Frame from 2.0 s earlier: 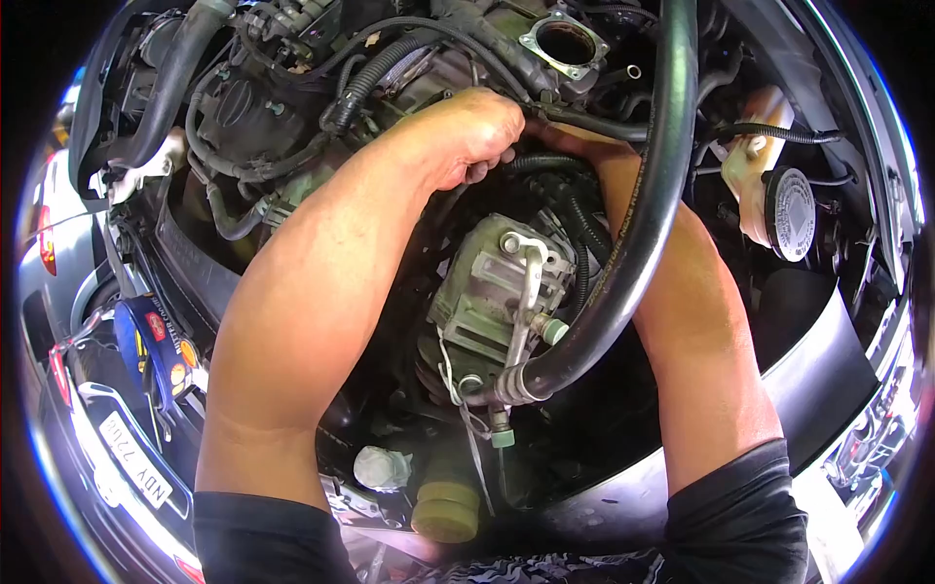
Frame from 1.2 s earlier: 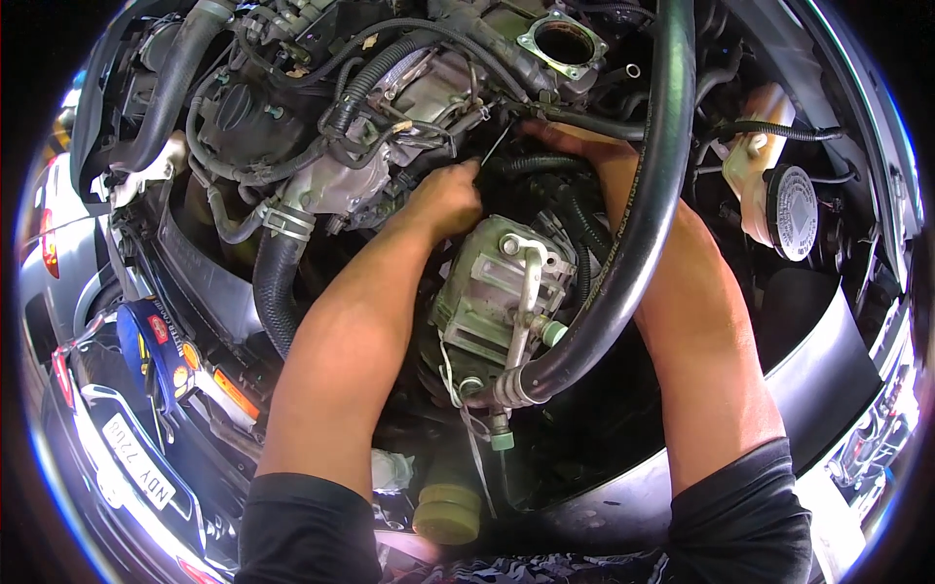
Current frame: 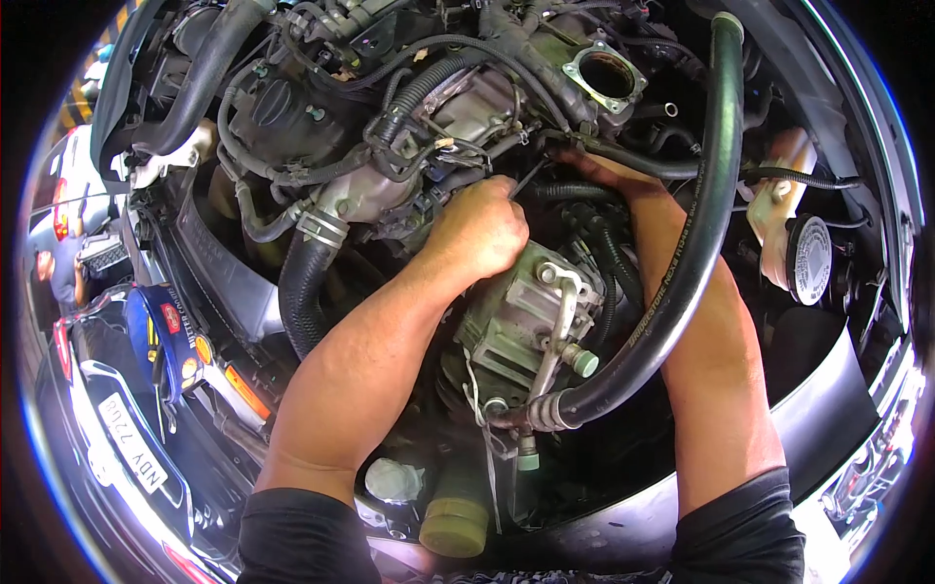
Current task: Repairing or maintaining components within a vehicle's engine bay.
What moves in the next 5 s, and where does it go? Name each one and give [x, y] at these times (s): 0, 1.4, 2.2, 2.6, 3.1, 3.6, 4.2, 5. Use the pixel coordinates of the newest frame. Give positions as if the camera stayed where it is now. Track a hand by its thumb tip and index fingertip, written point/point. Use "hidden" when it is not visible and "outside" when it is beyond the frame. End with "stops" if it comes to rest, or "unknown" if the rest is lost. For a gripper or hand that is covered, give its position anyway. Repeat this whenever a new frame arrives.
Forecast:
left hand: [509, 204]/[508, 191] [547, 199]/[544, 193] [498, 222]/[502, 199] [494, 224]/[495, 208] [570, 174]/[552, 184] [501, 214]/[495, 202] [519, 198]/[507, 196] [499, 212]/[496, 196]

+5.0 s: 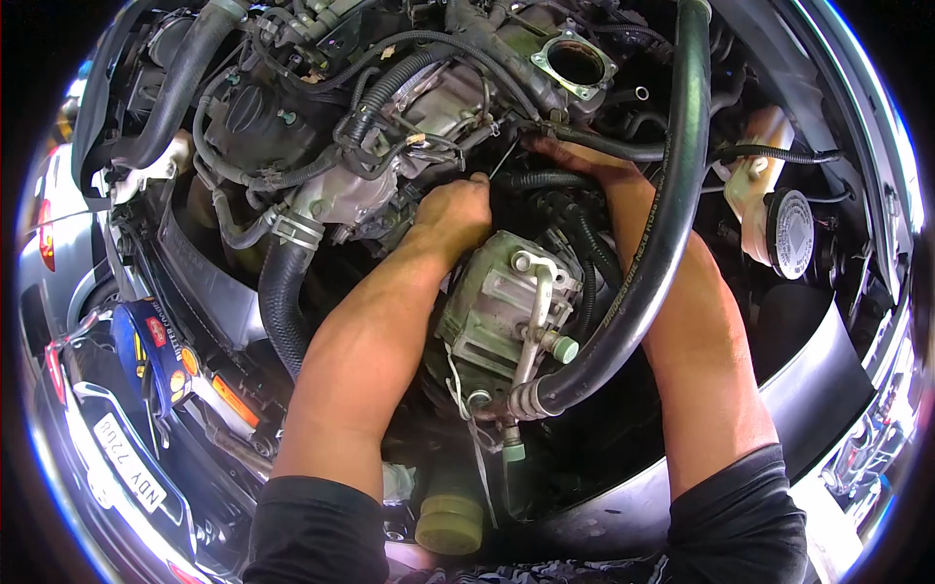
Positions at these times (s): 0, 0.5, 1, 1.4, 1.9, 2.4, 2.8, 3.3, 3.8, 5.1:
left hand: [475, 206]/[472, 191] [477, 214]/[471, 201] [478, 182]/[473, 178] [481, 201]/[478, 197] [472, 211]/[472, 199] [481, 202]/[476, 201] [488, 194]/[486, 191] [477, 203]/[472, 197] [487, 203]/[471, 203] [506, 163]/[498, 167]

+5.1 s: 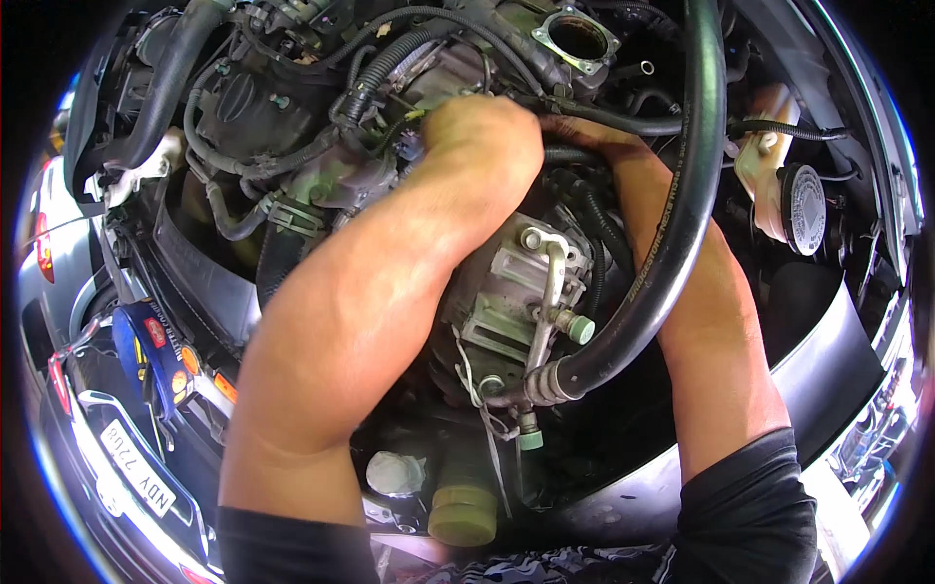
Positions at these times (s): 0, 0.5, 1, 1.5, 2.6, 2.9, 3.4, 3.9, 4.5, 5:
chrome socket wrench with open end: hidden [500, 142] [483, 170] [354, 334] [147, 393] [151, 397] [161, 422] stops
left hand: [509, 140]/[501, 145] [481, 187]/[471, 182] [440, 225]/[441, 219] [351, 415]/[336, 420] [155, 417]/[145, 402] [164, 415]/[149, 398] [229, 390]/[212, 371] [288, 422]/[266, 395] [511, 168]/[503, 134] [508, 141]/[520, 141]

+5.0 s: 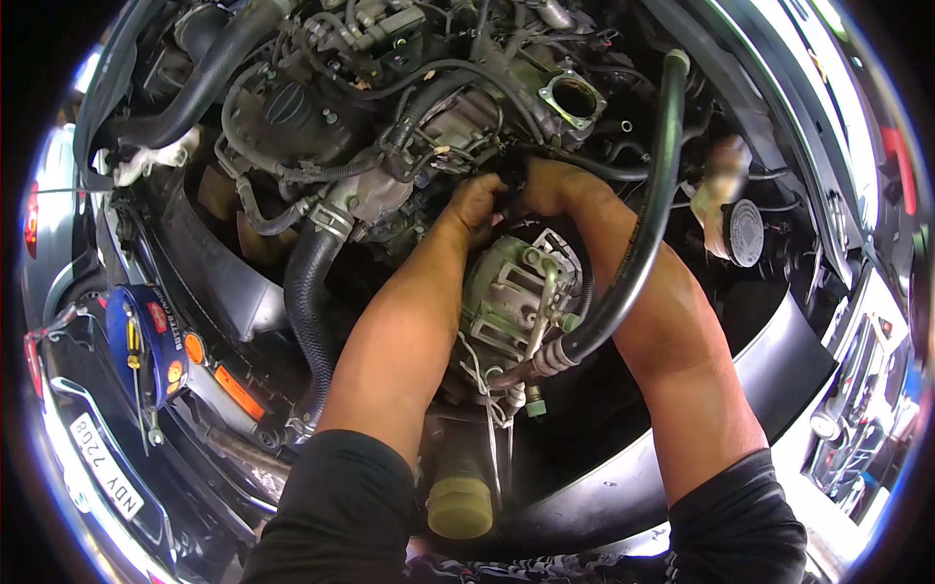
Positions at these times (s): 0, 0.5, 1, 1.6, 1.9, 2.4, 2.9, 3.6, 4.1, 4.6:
left hand: [503, 179]/[513, 180] [513, 196]/[514, 193] [506, 186]/[508, 188] [511, 169]/[530, 171] [514, 171]/[531, 173] [512, 180]/[517, 175] [504, 207]/[517, 196] [385, 457]/[357, 400] [180, 456]/[179, 449] [224, 416]/[205, 421]
right hand: [519, 216]/[518, 178] [514, 216]/[515, 179] [513, 214]/[518, 181] [513, 220]/[512, 171] [510, 217]/[512, 164] [511, 217]/[510, 172] [514, 217]/[514, 171] [527, 190]/[531, 161] [685, 292]/[685, 260] [434, 527]/[405, 510]

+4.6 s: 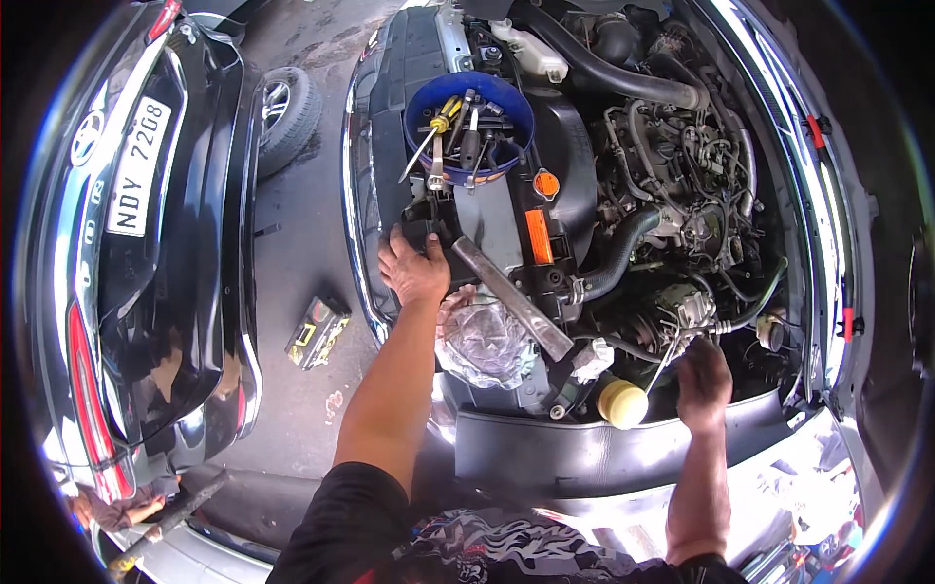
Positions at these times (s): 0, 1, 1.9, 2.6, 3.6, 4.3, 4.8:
long steel socket wrench: hidden hidden hidden [520, 4] [727, 349] [708, 283] [702, 274]
left hand: [432, 239]/[391, 227] [440, 246]/[393, 235] [427, 242]/[385, 231] [429, 236]/[385, 229] [517, 249]/[488, 217] [676, 256]/[674, 241] [674, 256]/[664, 258]
right hand: [686, 363]/[694, 339] [429, 136]/[431, 136] [420, 131]/[419, 126] [492, 24]/[508, 23] [728, 372]/[728, 367] [709, 297]/[706, 294] [710, 299]/[704, 299]

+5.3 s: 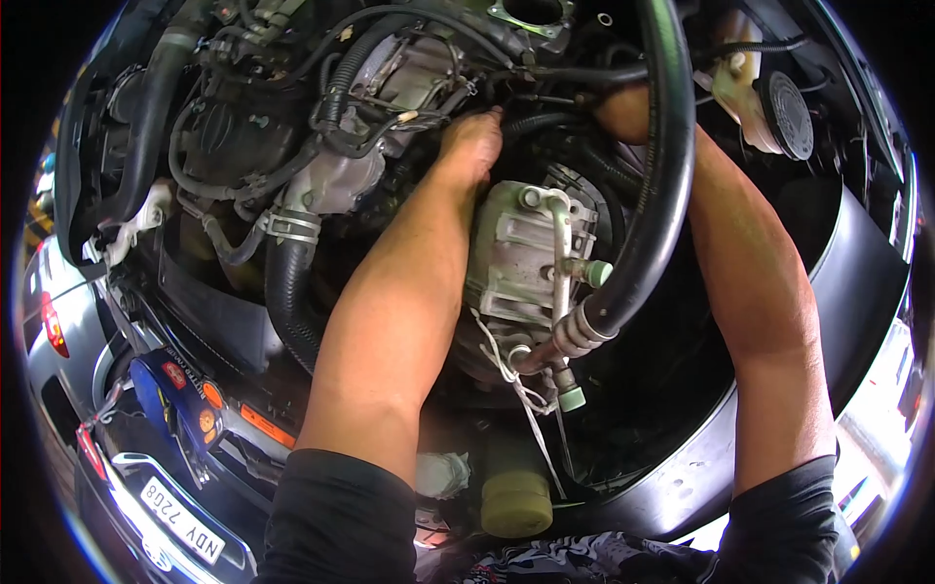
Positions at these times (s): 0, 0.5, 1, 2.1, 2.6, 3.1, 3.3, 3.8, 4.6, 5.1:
long steel socket wrench: [548, 99] [540, 107] [548, 105] [525, 94] [525, 104] [597, 160] [635, 196] [735, 324] outside outside
left hand: [501, 109]/[496, 118] [491, 104]/[508, 112] [493, 104]/[507, 111] [503, 110]/[501, 110] [512, 116]/[510, 120] [474, 117]/[486, 126] [451, 154]/[453, 161] [343, 532]/[330, 480] [438, 565]/[418, 547] [512, 573]/[505, 549]
right hand: [583, 126]/[589, 109] [570, 111]/[571, 110] [580, 123]/[574, 108] [564, 123]/[568, 119] [551, 113]/[558, 115] [556, 151]/[557, 139] [602, 191]/[609, 166] [726, 383]/[726, 369] outside outside/[640, 582]

